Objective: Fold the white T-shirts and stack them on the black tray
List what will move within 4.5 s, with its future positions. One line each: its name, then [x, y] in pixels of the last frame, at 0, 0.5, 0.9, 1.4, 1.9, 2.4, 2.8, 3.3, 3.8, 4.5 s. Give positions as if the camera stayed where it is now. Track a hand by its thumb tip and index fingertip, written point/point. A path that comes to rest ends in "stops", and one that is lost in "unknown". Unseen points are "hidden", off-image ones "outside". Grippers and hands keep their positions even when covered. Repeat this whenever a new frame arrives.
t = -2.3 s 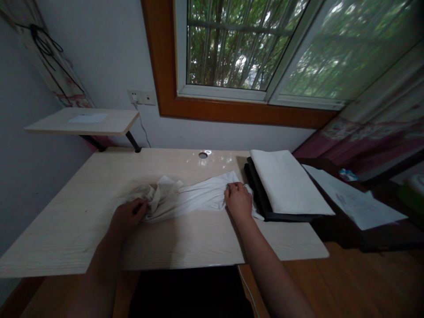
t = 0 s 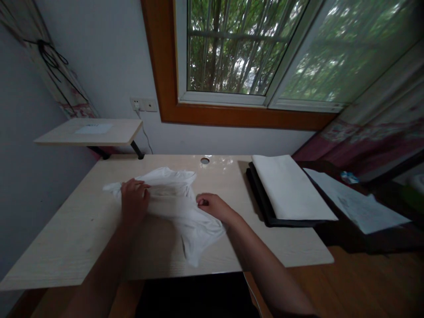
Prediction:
white T-shirt: [174, 201] [176, 229] [175, 231] [185, 220] [182, 221] [186, 217] [194, 210] [188, 206] [188, 207] [192, 210]
left hand: [147, 190]/[150, 187] [165, 197]/[167, 188] [170, 199]/[174, 190] [169, 195]/[168, 186] [171, 186]/[166, 176] [166, 183]/[168, 177] [171, 212]/[172, 212] [154, 209]/[148, 217] [161, 216]/[161, 218] [154, 215]/[145, 221]
right hand: [199, 208]/[197, 206] [190, 201]/[190, 192] [183, 197]/[183, 192] [224, 175]/[227, 165] [202, 185]/[200, 179] [210, 200]/[206, 193] [216, 186]/[212, 179] [217, 180]/[214, 174] [208, 205]/[206, 201] [226, 206]/[223, 205]

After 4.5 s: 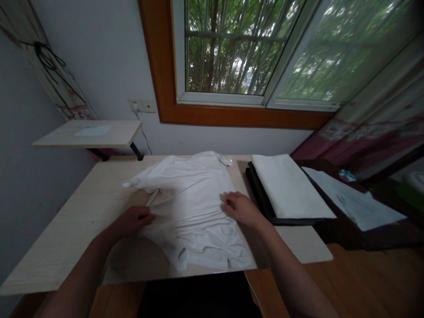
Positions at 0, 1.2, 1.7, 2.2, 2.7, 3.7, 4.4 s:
white T-shirt: [192, 210] [185, 229] [184, 238] [186, 237] [186, 237] [182, 232] [183, 227]
left hand: [155, 216]/[145, 223] [163, 196]/[166, 193] [161, 204]/[157, 211] [169, 191]/[169, 191] [168, 188]/[167, 189] [158, 189]/[157, 187] [155, 179]/[152, 183]
right hand: [226, 206]/[224, 205] [210, 204]/[206, 203] [215, 203]/[211, 203] [226, 197]/[222, 193] [233, 207]/[227, 205] [207, 176]/[207, 176] [226, 174]/[225, 175]

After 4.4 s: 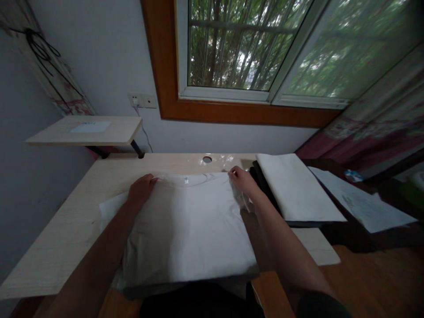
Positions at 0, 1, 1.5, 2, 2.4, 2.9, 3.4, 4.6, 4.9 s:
white T-shirt: [185, 228] [185, 227] [179, 225] [179, 225] [179, 226] [185, 227] [178, 226] stops
left hand: [156, 178]/[153, 182] [168, 185]/[166, 177] [154, 183]/[154, 174] [155, 182]/[156, 173] [154, 180]/[157, 174] [166, 202]/[168, 190] [155, 199]/[158, 186] [153, 197]/[155, 185] [153, 197]/[154, 186]
right hand: [230, 174]/[229, 174] [211, 184]/[209, 177] [231, 188]/[231, 185] [241, 171]/[239, 169] [209, 189]/[208, 185] [221, 195]/[220, 185] [244, 194]/[241, 192] [231, 189]/[233, 182] [225, 194]/[227, 192]

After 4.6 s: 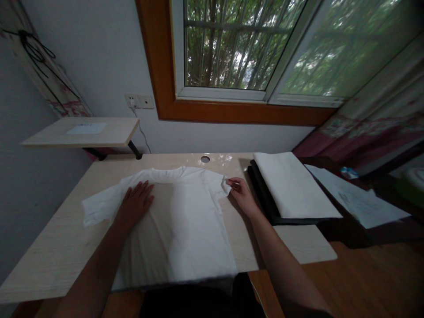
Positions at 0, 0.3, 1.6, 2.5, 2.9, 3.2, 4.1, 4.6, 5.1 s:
white T-shirt: [175, 225] [175, 225] [175, 225] [178, 223] [179, 222] [181, 224] [184, 229] [182, 226] [181, 226]
left hand: [151, 198]/[153, 186] [151, 198]/[153, 186] [151, 198]/[153, 186] [162, 182]/[161, 174] [152, 183]/[151, 175] [151, 188]/[150, 179] [140, 201]/[143, 187] [137, 188]/[140, 177] [153, 187]/[157, 184]
right hand: [229, 189]/[231, 182] [224, 193]/[225, 191] [228, 191]/[225, 187] [199, 180]/[199, 171] [197, 179]/[198, 170] [206, 180]/[205, 171] [215, 189]/[213, 179] [220, 180]/[216, 172] [237, 194]/[232, 186]

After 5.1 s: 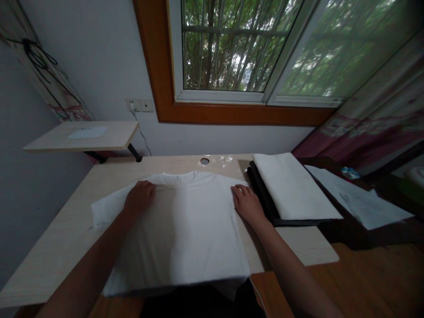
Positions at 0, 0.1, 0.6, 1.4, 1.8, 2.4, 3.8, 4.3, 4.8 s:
left hand: [153, 190]/[156, 186] [160, 189]/[162, 183] [165, 186]/[169, 180] [168, 180]/[171, 171] [164, 181]/[167, 170] [162, 181]/[164, 171] [160, 202]/[161, 190] [163, 202]/[162, 189] [165, 196]/[163, 184]
right hand: [236, 195]/[231, 188] [236, 194]/[230, 185] [191, 184]/[189, 179] [193, 177]/[191, 170] [203, 178]/[200, 169] [220, 173]/[217, 168] [213, 190]/[212, 181] [214, 194]/[213, 182] [216, 186]/[216, 176]

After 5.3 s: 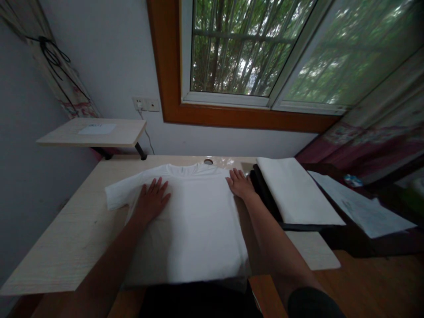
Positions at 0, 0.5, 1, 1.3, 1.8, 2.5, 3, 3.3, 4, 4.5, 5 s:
white T-shirt: [187, 223] [187, 222] [187, 223] [186, 223] [184, 224] [184, 218] [185, 219] [187, 220] [191, 217] stops
right hand: [228, 178]/[230, 170] [215, 181]/[218, 172] [227, 173]/[229, 164] [205, 186]/[206, 176] [207, 188]/[209, 177] unknown

